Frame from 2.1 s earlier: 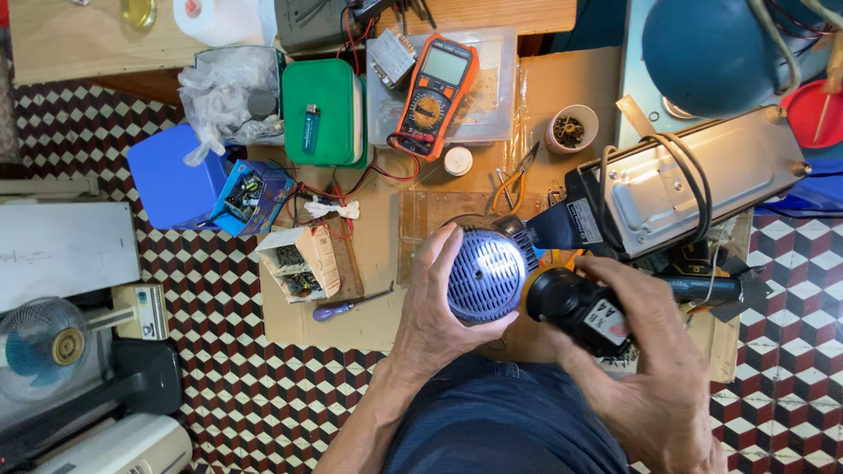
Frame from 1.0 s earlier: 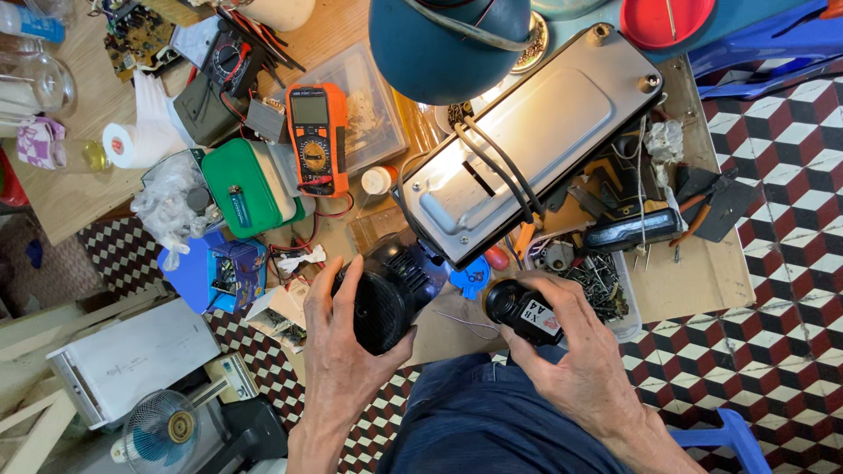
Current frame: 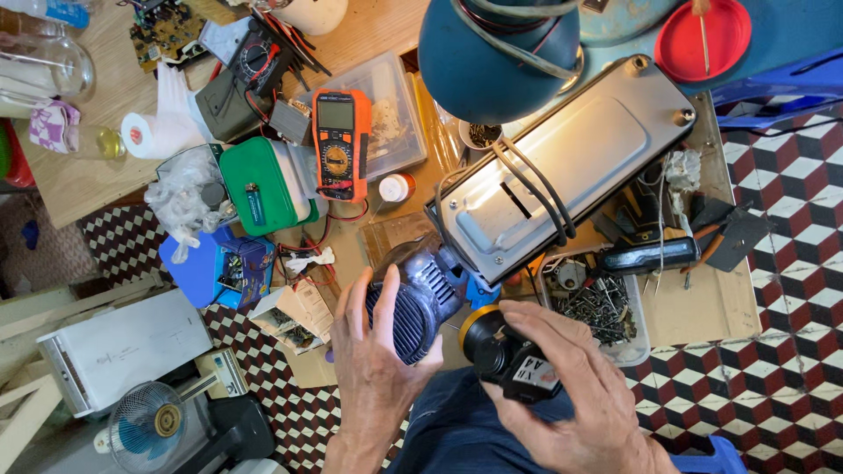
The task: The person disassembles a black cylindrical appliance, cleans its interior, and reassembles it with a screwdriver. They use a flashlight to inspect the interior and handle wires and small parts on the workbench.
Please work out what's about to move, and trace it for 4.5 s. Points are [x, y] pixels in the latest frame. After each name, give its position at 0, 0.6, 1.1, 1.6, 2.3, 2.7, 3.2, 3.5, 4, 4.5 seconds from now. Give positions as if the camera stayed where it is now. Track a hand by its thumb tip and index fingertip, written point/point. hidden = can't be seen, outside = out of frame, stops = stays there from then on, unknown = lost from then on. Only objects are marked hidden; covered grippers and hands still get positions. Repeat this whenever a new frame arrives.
black cylindrical appliance with vented cap: [412, 300] [412, 290] [412, 290] [412, 290] [412, 290] [412, 290] [421, 281] [422, 285] [420, 283] [406, 283]
black flashlight with gold rim: [508, 353] [483, 340] [365, 340] [347, 349] [346, 326] [383, 274] [444, 300] [442, 362] [441, 330] [413, 277]
left hand: [434, 336]/[388, 269] [420, 323]/[367, 257] [451, 230]/[447, 239] [448, 242]/[444, 258] [443, 240]/[447, 254] [356, 290]/[352, 235] [436, 345]/[354, 259] [431, 341]/[353, 262] [431, 337]/[351, 257] [439, 316]/[341, 256]
right hand: [492, 381]/[525, 312] [467, 367]/[508, 310] [354, 367]/[380, 307] [354, 356]/[358, 317] [326, 354]/[361, 294] [383, 293]/[409, 244] [426, 317]/[454, 250] [421, 374]/[443, 313] [429, 352]/[444, 279] [411, 302]/[398, 241]

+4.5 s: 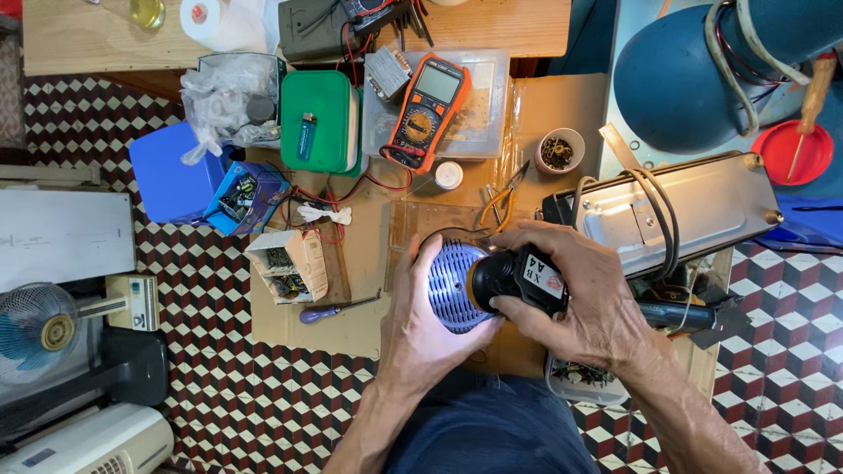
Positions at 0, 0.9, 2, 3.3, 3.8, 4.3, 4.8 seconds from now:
black cylindrical appliance with vented cap: [454, 280] [467, 281] [471, 274] [480, 274] stops
black flashlight with gold rim: [516, 280] [516, 355] [527, 370] [418, 336] [415, 271] stops
small metal screw: hidden hidden hidden hidden [327, 286] [326, 295] [396, 382]
left hand: [498, 321]/[430, 236] [497, 324]/[431, 241] [506, 320]/[435, 232] [381, 284]/[379, 283] [311, 288]/[332, 279] [309, 291]/[324, 297] [386, 365]/[396, 375]
right hand: [505, 303]/[515, 244] [484, 374]/[499, 319] [491, 389]/[519, 337] [392, 346]/[415, 319] [395, 282]/[409, 258] [396, 283]/[414, 251] [390, 409]/[400, 393]

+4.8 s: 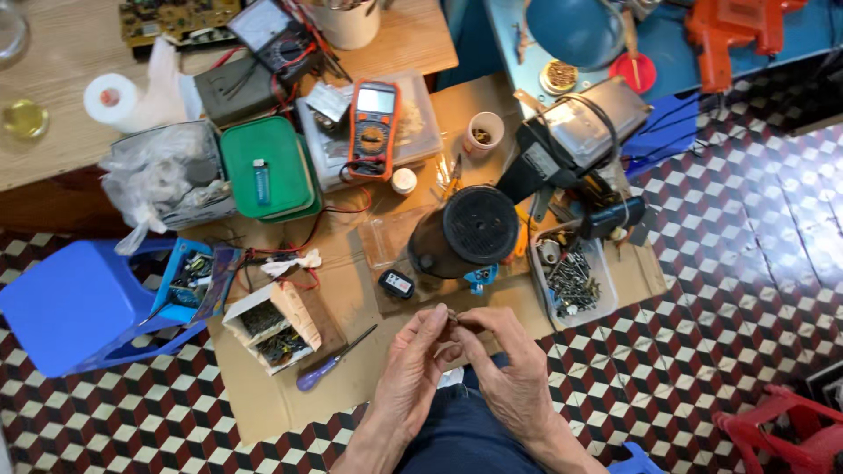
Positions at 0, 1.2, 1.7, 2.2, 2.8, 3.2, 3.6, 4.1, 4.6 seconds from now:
black cylindrical appliance with vented cap: [464, 233] [464, 233] [464, 233] [464, 233] [464, 233] [440, 213] [448, 215] stops
black flashlight with gold rim: [396, 283] [396, 283] [432, 304] [477, 330] [569, 176] [495, 154] [509, 172] [510, 165] [493, 170]
small metal screw: [452, 317] [493, 286] hidden hidden hidden hidden hidden hidden hidden
left hand: [434, 314]/[445, 321] [477, 293]/[490, 293] [371, 354]/[374, 348] [432, 248]/[426, 225] [480, 227]/[413, 210] [498, 208]/[407, 199] [499, 205]/[408, 199] [506, 205]/[408, 206] [503, 202]/[406, 197]
right hand: [461, 335]/[464, 313] [512, 296]/[501, 275] [411, 294]/[396, 257] [483, 331]/[482, 295] [592, 180]/[586, 135] [515, 165]/[482, 105] [519, 187]/[495, 121] [516, 178]/[495, 115] [507, 180]/[480, 124]

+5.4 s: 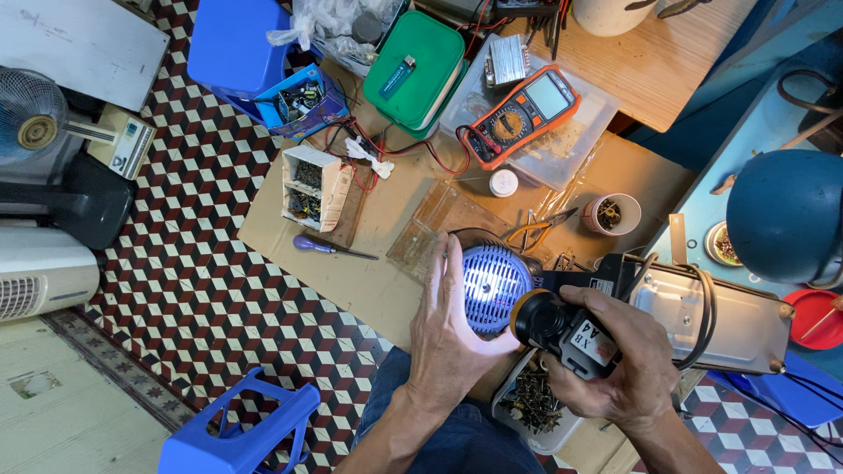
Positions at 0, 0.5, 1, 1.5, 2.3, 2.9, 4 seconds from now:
black flashlight with gold rim: [566, 332] [538, 347] [552, 337] [611, 396] [566, 416] [568, 418] [536, 405]
left hand: [524, 329]/[447, 238] [528, 335]/[444, 238] [518, 331]/[442, 241] [458, 302]/[470, 273] [471, 303]/[495, 277] [466, 298]/[503, 272] [466, 297]/[503, 266]
right hand: [544, 348]/[594, 293] [519, 372]/[552, 306] [527, 345]/[580, 297] [619, 411]/[683, 373] [562, 428]/[616, 392] [560, 431]/[615, 395] [508, 413]/[577, 374]

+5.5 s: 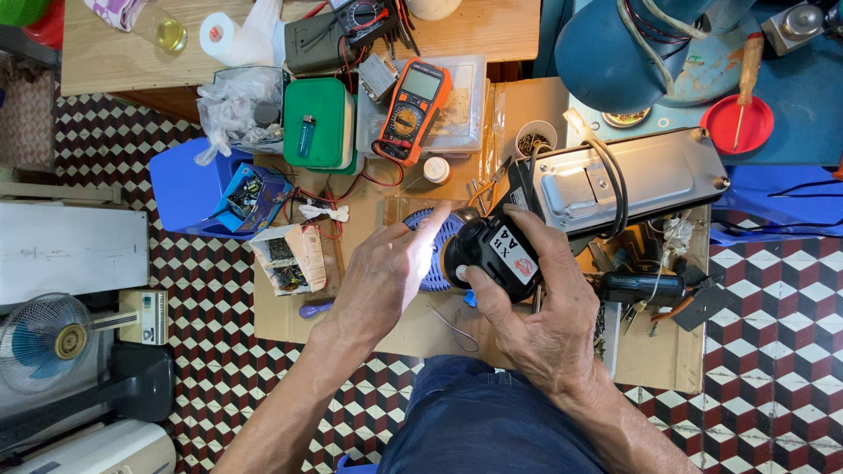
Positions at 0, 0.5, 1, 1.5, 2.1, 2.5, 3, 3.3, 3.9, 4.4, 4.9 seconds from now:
black flashlight with gold rim: [493, 254] [523, 255] [530, 255] [518, 256] [496, 258] [464, 314] [516, 374] [517, 364] [440, 328] [393, 295] [393, 294]
small metal screw: hidden hidden hidden hidden [432, 245] [431, 228] stops
left hand: [424, 254]/[444, 201] [425, 253]/[443, 195] [431, 249]/[441, 198] [423, 253]/[433, 242] [428, 257]/[438, 234] [447, 315]/[480, 311] [498, 335]/[530, 340] [506, 331]/[545, 339] [465, 307]/[468, 304] [416, 274]/[402, 294] [368, 276]/[379, 285]
right hand: [472, 277]/[516, 212] [493, 267]/[543, 207] [509, 267]/[554, 208] [505, 267]/[550, 207] [494, 273]/[535, 208] [492, 344]/[532, 279] [529, 403]/[531, 359] [534, 391]/[545, 350] [519, 368]/[515, 309] [495, 358]/[493, 316] [481, 370]/[492, 334]

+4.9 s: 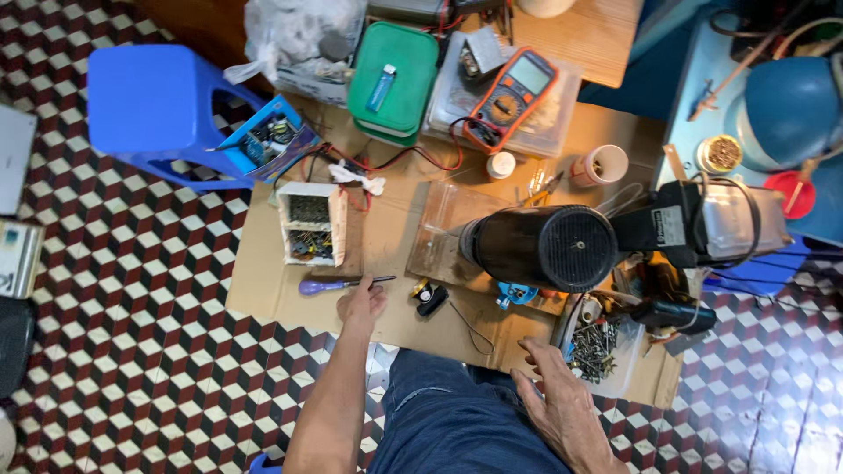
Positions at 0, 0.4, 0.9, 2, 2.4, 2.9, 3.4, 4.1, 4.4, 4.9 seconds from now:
black cylindrical appliance with vented cap: [543, 246] [543, 246] [543, 246] [551, 227] [547, 224] [555, 224] [557, 223] stops
purple-handled screwdriver: [337, 284] [354, 326] outside outside outside outside outside outside outside outside
left hand: [371, 263]/[377, 275] [374, 328]/[377, 329] [555, 350]/[561, 301] [583, 257]/[511, 203] [580, 250]/[518, 204] [591, 248]/[531, 202] [596, 248]/[531, 201] [599, 244]/[534, 198] stops
right hand: [515, 377]/[528, 343] [480, 388]/[479, 369] [641, 350]/[694, 315] [723, 204]/[798, 172] [695, 183]/[763, 150] [691, 184]/[752, 150] [688, 208]/[706, 190] [685, 209]/[707, 193] [680, 214]/[702, 196] [669, 208]/[697, 190]

